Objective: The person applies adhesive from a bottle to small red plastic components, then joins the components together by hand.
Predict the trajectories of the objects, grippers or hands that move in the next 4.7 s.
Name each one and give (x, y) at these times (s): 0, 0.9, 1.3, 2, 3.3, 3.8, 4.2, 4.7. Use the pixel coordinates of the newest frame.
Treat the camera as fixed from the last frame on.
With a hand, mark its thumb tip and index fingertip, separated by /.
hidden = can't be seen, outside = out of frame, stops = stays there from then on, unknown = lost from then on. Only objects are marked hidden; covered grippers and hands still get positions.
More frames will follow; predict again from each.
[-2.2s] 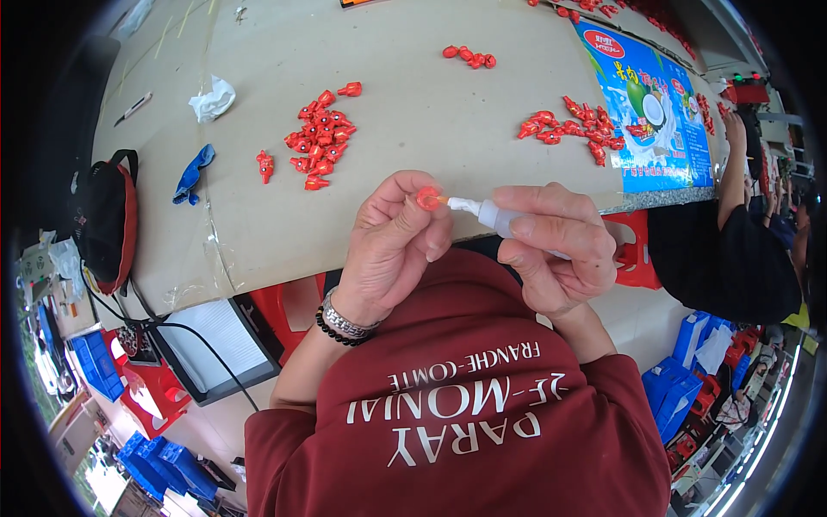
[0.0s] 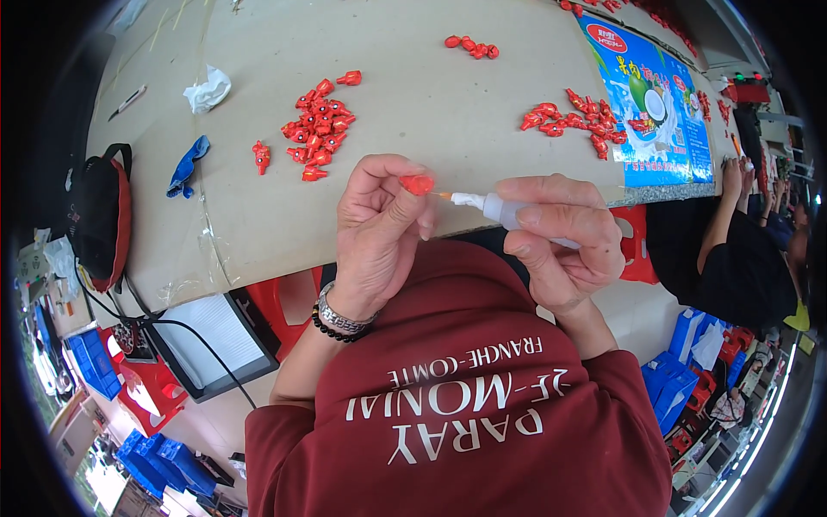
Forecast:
white glue bottle with needle tip: (509, 212) (508, 209) (509, 204) (570, 102) (521, 136) (528, 149) (509, 172) (526, 176)
small rounded red plastic piece: (492, 52) (492, 52) (492, 52) (492, 52) (456, 145) (458, 160) (438, 176) (448, 184)
right hand: (499, 241)/(528, 219) (494, 249)/(522, 219) (496, 222)/(526, 207) (550, 116)/(569, 75) (464, 151)/(470, 139) (471, 153)/(471, 144) (450, 184)/(447, 166) (462, 184)/(469, 173)

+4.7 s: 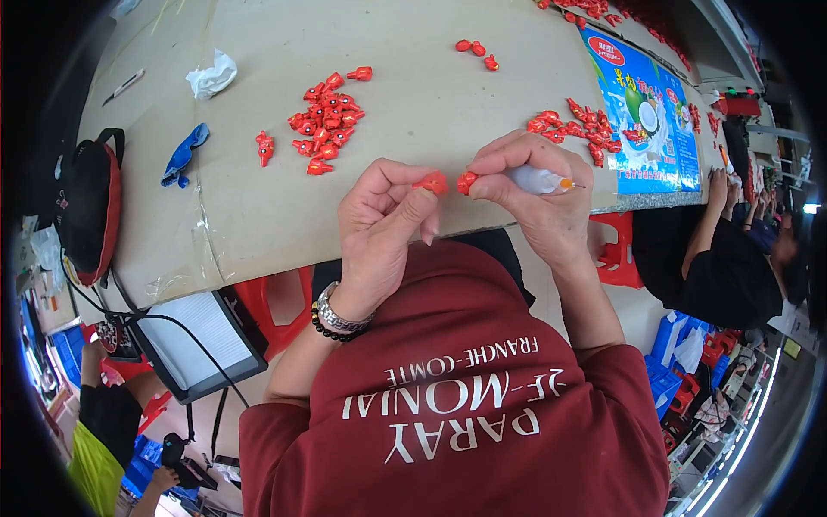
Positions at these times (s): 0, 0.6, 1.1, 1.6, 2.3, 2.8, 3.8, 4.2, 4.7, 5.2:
white glue bottle with needle tip: (535, 180) (526, 184) (512, 187) (507, 186) (509, 169) (513, 166) (499, 186) (501, 182) (506, 173) (508, 217)
red cone-shaped plastic piece: (433, 184) (445, 198) (444, 193) (457, 186) (459, 170) (462, 167) (439, 189) (440, 184) (436, 183) (440, 197)
small rounded red plastic piece: (467, 182) (462, 193) (459, 184) (454, 180) (456, 173) (460, 174) (452, 178) (454, 175) (458, 177) (459, 202)
left hand: (427, 188)/(432, 178) (440, 205)/(442, 193) (440, 197)/(442, 188) (444, 193)/(449, 187) (451, 181)/(445, 183) (458, 181)/(450, 179) (435, 193)/(438, 182) (434, 190)/(437, 178) (434, 187)/(429, 170) (423, 194)/(435, 190)
right hand: (473, 184)/(481, 174) (460, 200)/(471, 187) (452, 190)/(469, 184) (462, 184)/(473, 182) (463, 164)/(484, 167) (468, 163)/(488, 163) (446, 190)/(458, 179) (445, 185)/(457, 176) (458, 176)/(466, 175) (457, 206)/(466, 193)

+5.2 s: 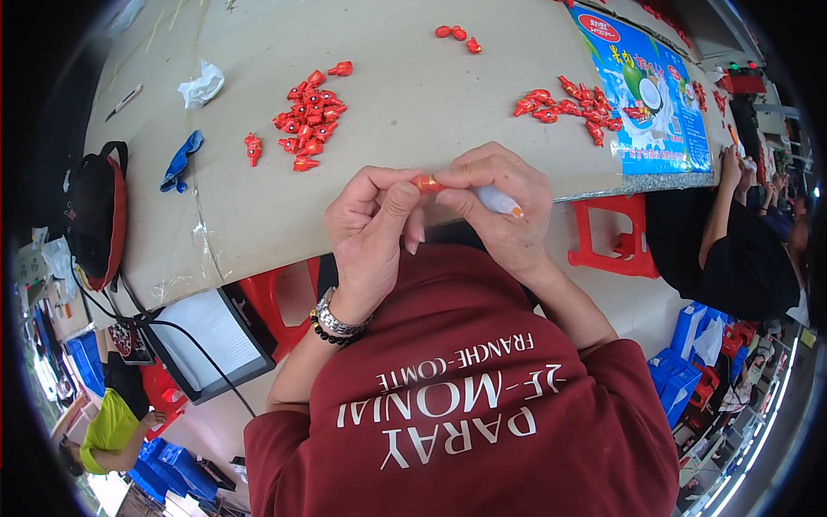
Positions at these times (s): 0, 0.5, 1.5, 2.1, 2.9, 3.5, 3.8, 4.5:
white glue bottle with needle tip: (496, 200) (517, 249) (518, 213) (517, 201) (522, 198) (525, 201) (520, 194) (514, 196)
red cone-shaped plastic piece: (423, 184) (449, 216) (448, 211) (453, 208) (459, 212) (465, 216) (459, 207) (454, 213)
small rounded red plastic piece: (434, 185) (457, 216) (474, 208) (471, 204) (472, 208) (475, 213) (474, 203) (469, 207)
left hand: (403, 181)/(418, 177) (434, 211)/(441, 197) (436, 215)/(430, 193) (437, 212)/(440, 200) (439, 214)/(445, 208) (445, 218)/(449, 211) (444, 208)/(443, 193) (435, 216)/(430, 205)
right hand: (442, 192)/(448, 178) (453, 209)/(470, 212) (463, 208)/(466, 190) (464, 201)/(459, 189) (470, 202)/(465, 197) (473, 205)/(467, 203) (469, 198)/(467, 195) (465, 202)/(464, 193)

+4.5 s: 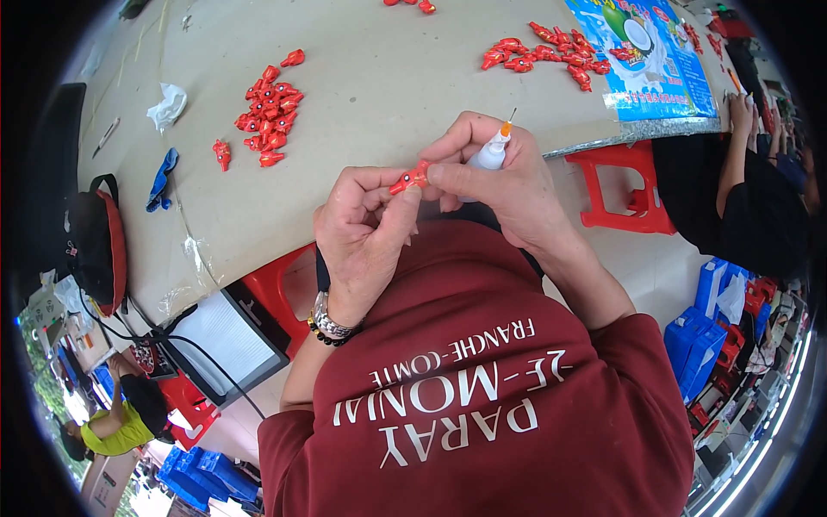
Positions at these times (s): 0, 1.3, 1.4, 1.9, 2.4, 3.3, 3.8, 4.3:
white glue bottle with needle tip: (490, 154) (489, 173) (489, 172) (575, 96) (593, 80) (509, 119) (462, 153) (455, 155)
red cone-shaped plastic piece: (406, 181) (411, 174) (414, 171) (509, 88) (523, 77) stops
small rounded red plastic piece: (423, 171) (421, 170) (423, 168) (521, 82) (534, 72) stops
red cone-shaped plastic piece: (293, 58) (293, 58) (293, 58) (293, 58) (293, 58) (352, 151) (363, 170) (367, 172)
left hand: (407, 188)/(400, 177) (406, 181)/(407, 189) (407, 180)/(408, 188) (351, 158)/(333, 144) (274, 79)/(266, 77) (352, 161)/(359, 145) (351, 171)/(372, 159) (353, 174)/(375, 162)
right hand: (435, 168)/(434, 159) (432, 176)/(444, 173) (433, 174)/(444, 173) (533, 91)/(534, 87) (552, 68)/(553, 59) (493, 145)/(511, 93) (479, 161)/(472, 139) (465, 164)/(467, 144)

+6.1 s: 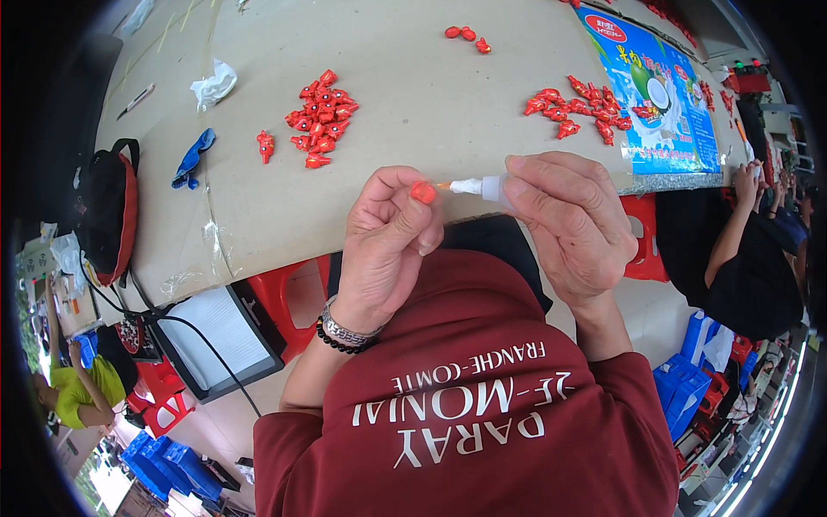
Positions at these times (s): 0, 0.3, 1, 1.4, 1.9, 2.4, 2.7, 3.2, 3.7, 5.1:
white glue bottle with needle tip: (507, 190) (506, 191) (506, 192) (506, 193) (504, 196) (497, 194) (496, 194) (498, 190) (497, 187) (508, 81)
red cone-shaped plastic piece: (424, 193) (419, 191) (415, 190) (411, 189) (407, 181) (418, 188) (420, 190) (420, 191) (419, 188) (401, 180)
small rounded red plastic piece: (483, 45) (483, 45) (483, 45) (483, 45) (483, 45) (483, 45) (483, 45) (483, 45) (483, 45) (471, 92)
left hand: (419, 195)/(423, 180) (419, 196)/(417, 177) (416, 197)/(408, 175) (409, 196)/(404, 177) (401, 188)/(412, 177) (404, 185)/(436, 183) (405, 185)/(437, 185) (407, 189)/(431, 182) (407, 187)/(426, 181) (396, 187)/(405, 169)

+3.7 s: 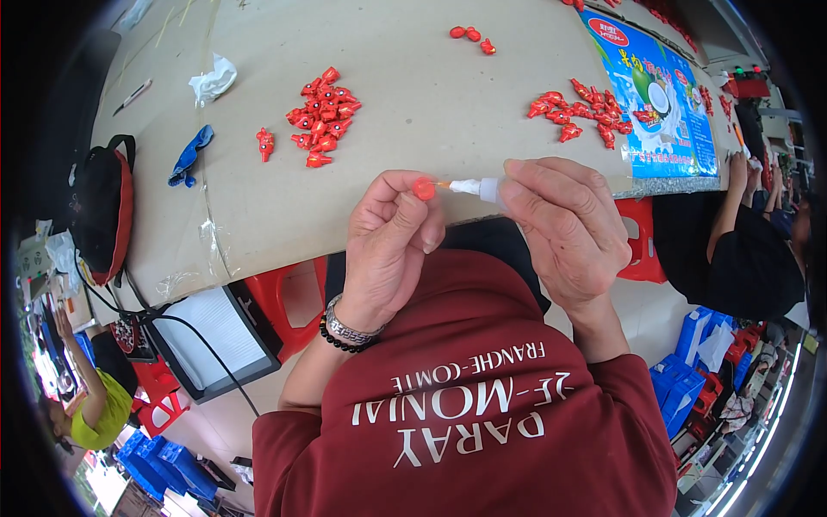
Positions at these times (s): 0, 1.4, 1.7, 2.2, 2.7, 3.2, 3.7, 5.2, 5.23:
white glue bottle with needle tip: (503, 191) (513, 84) (505, 144) (508, 148) (500, 139) (530, 156) (507, 202) (487, 192) (487, 192)
red cone-shaped plastic piece: (424, 190) (406, 182) (417, 189) (414, 190) (402, 187) (414, 186) (426, 190) stops
small rounded red plastic piece: (488, 47) (472, 93) (437, 172) (439, 169) (446, 164) (452, 160) (422, 188) (429, 181) (429, 180)
left hand: (412, 190)/(430, 183) (400, 189)/(409, 171) (413, 197)/(413, 177) (408, 198)/(412, 180) (395, 193)/(404, 178) (408, 193)/(413, 177) (418, 197)/(419, 185) (423, 191)/(423, 186) (423, 192)/(423, 186)
right hand: (520, 209)/(516, 185) (483, 94)/(483, 85) (448, 166)/(454, 151) (450, 158)/(458, 150) (494, 134)/(496, 124) (479, 162)/(478, 157) (453, 196)/(463, 183) (439, 195)/(457, 186) (439, 195)/(457, 186)

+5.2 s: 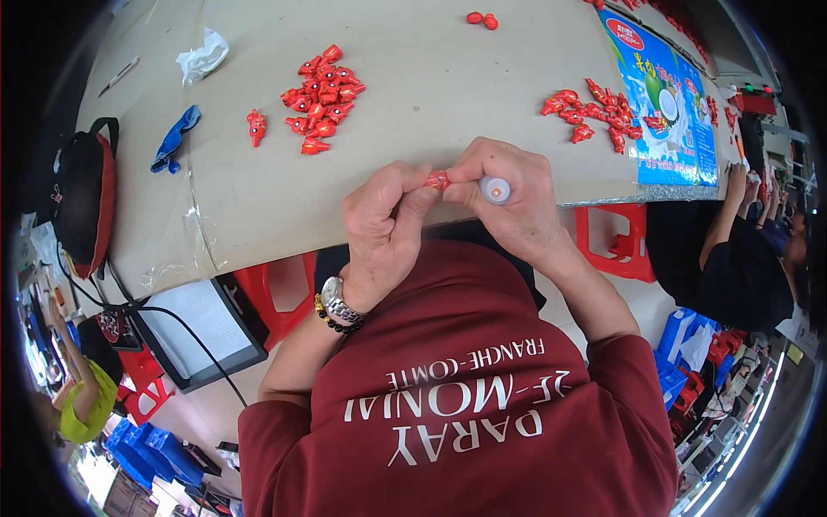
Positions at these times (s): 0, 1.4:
white glue bottle with needle tip: (496, 190) (517, 194)
right hand: (445, 190)/(465, 181) (462, 189)/(462, 179)

